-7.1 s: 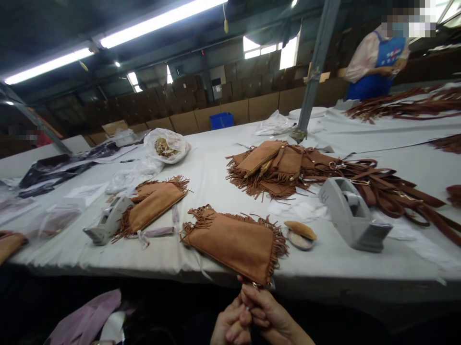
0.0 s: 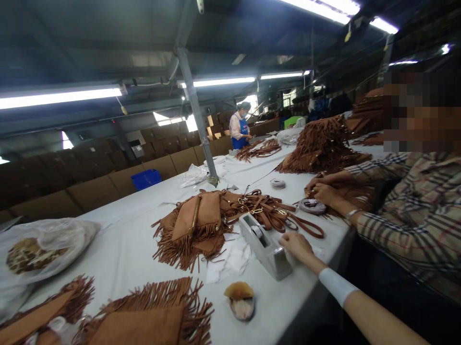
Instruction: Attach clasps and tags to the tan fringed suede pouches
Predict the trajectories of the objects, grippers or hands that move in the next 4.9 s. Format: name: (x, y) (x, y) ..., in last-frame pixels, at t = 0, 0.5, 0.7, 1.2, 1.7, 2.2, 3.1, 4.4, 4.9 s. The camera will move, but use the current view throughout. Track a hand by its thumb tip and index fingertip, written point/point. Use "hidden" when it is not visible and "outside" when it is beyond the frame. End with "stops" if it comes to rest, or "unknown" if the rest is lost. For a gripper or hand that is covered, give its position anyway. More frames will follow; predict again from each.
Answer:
tan fringed suede pouch with wrist strap: hidden (141, 328) (134, 340) outside outside outside outside outside outside
translucent plastic strap sleeve: hidden (295, 249) (304, 283) outside outside outside outside outside outside
right hand: (283, 240)/(284, 245) (298, 243)/(301, 252) (300, 296)/(304, 299) outside outside outside outside outside outside

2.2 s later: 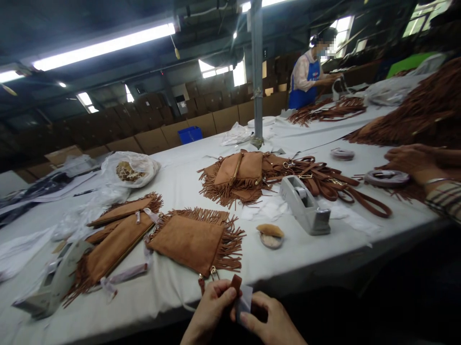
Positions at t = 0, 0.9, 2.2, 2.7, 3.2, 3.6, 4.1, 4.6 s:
translucent plastic strap sleeve: (245, 300) (252, 276) (242, 276) (244, 264) (231, 229) (228, 292) (206, 317) (204, 312)
left hand: (237, 285)/(241, 296) (236, 286)/(240, 285) (234, 288)/(227, 267) (222, 277)/(232, 279) (219, 265)/(216, 249) (203, 270)/(203, 262) (212, 304)/(216, 311) (206, 290)/(213, 302)
right hand: (241, 313)/(237, 310) (248, 268)/(247, 274) (232, 283)/(228, 280) (232, 272)/(232, 268) (217, 265)/(214, 260) (219, 275)/(213, 270) (227, 275)/(211, 265) (209, 266)/(206, 262)

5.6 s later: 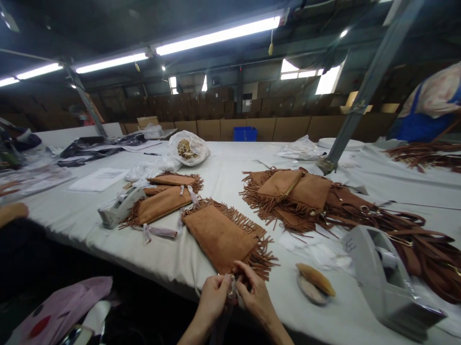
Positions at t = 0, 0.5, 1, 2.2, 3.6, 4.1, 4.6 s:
translucent plastic strap sleeve: (224, 314) (224, 321) (229, 328) (202, 341) (215, 292) (216, 295) (211, 314)
left hand: (231, 271)/(235, 291) (231, 271)/(233, 288) (228, 273)/(230, 280) (204, 284)/(219, 301) (211, 289)/(222, 295) (215, 299)/(223, 283) unknown
right hand: (238, 280)/(234, 262) (242, 278)/(241, 252) (226, 274)/(233, 289) (214, 286)/(224, 291) unknown

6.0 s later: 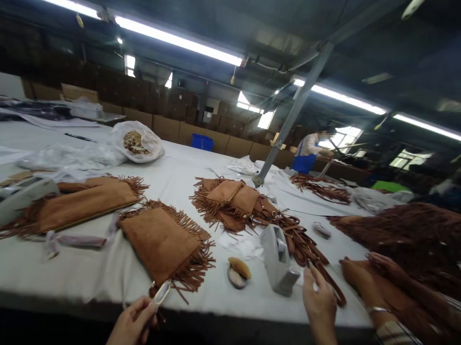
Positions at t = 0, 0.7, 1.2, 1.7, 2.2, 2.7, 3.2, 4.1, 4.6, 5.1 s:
translucent plastic strap sleeve: (156, 302) hidden hidden (152, 303) (150, 298) (152, 296) (155, 295) (150, 306) (147, 341) (170, 320)
right hand: (303, 267)/(301, 266) (292, 262)/(291, 264) (292, 282)/(289, 288) unknown

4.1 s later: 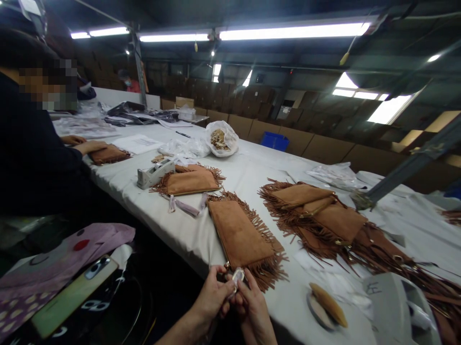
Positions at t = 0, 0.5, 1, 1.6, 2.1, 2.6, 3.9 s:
tan fringed suede pouch with wrist strap: (238, 232) (241, 238) (242, 240) (243, 241) (242, 242) (241, 237) (242, 237)
translucent plastic strap sleeve: (232, 289) (228, 317) (247, 315) (250, 325) (252, 325) (253, 315) (254, 305)
left hand: (235, 275)/(228, 274) (225, 277)/(221, 288) (225, 293)/(222, 287) (235, 279)/(238, 293) (249, 296)/(257, 294) (257, 281)/(261, 283) (255, 273)/(258, 277)
right hand: (240, 277)/(242, 269) (237, 280)/(240, 278) (250, 294)/(255, 280) (248, 303)/(239, 285) (257, 292)/(251, 290) (318, 314)/(312, 309) unknown

